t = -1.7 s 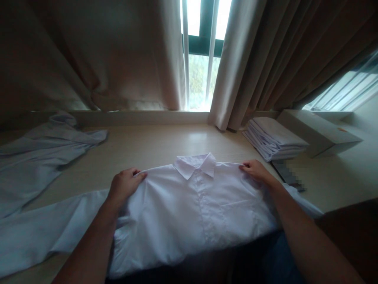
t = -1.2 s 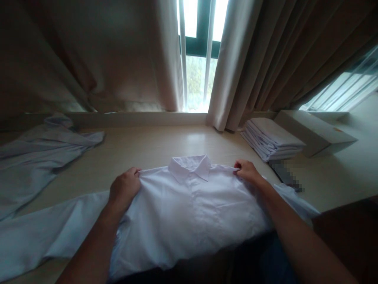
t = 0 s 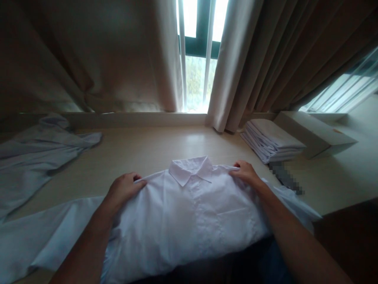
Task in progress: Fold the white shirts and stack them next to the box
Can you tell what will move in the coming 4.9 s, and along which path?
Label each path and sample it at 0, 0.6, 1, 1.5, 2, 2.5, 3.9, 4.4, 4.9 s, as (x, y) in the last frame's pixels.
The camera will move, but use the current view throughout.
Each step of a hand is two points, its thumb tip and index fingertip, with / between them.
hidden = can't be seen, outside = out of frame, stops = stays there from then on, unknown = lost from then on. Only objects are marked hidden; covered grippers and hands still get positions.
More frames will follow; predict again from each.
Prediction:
left hand: (146, 180)/(142, 181) (147, 172)/(143, 173) (185, 188)/(182, 184) (191, 192)/(194, 183) (192, 191)/(195, 182) (193, 190)/(195, 181) (195, 190)/(193, 175) stops
right hand: (232, 172)/(233, 170) (231, 164)/(231, 164) (222, 167)/(221, 164) (207, 178)/(203, 176) (197, 185)/(195, 187) (203, 181)/(198, 180) (200, 181)/(197, 172) (203, 171)/(203, 160) (201, 167)/(201, 157)

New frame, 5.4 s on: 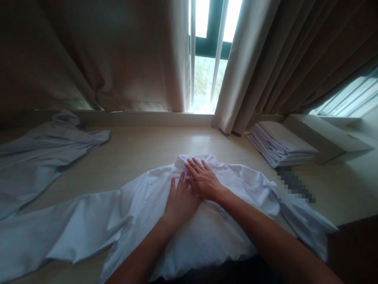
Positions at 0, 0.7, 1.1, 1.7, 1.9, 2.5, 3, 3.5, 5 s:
right hand: (188, 177)/(187, 163) (177, 164)/(180, 159) (175, 159)/(179, 158) (181, 152)/(183, 147) (181, 154)/(178, 150) (202, 157)/(199, 150) (210, 154)/(212, 158) (203, 169)/(203, 170) (201, 170)/(202, 176)

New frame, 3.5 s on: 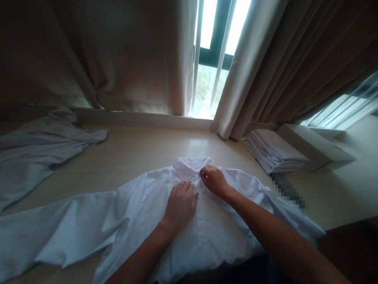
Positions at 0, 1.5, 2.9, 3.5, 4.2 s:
white long-sleeved collared shirt: (196, 218) (193, 220) (194, 219) (192, 225) (190, 221)
left hand: (197, 194)/(196, 185) (201, 195)/(198, 183) (199, 195)/(198, 185) (198, 211)/(196, 196) (118, 192)/(118, 182)
right hand: (201, 172)/(202, 174) (199, 173)/(200, 180) (199, 184)/(198, 182) (200, 184)/(196, 179) (201, 176)/(198, 171)

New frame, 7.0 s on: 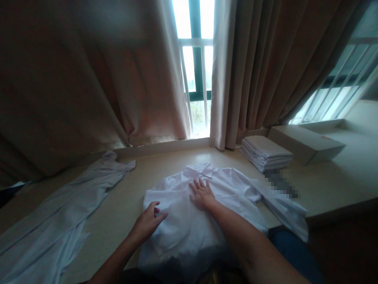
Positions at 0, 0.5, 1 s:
left hand: (168, 211)/(161, 203) (167, 227)/(161, 233) (188, 169)/(187, 171)
right hand: (189, 195)/(190, 183) (189, 195)/(190, 183) (202, 169)/(197, 169)

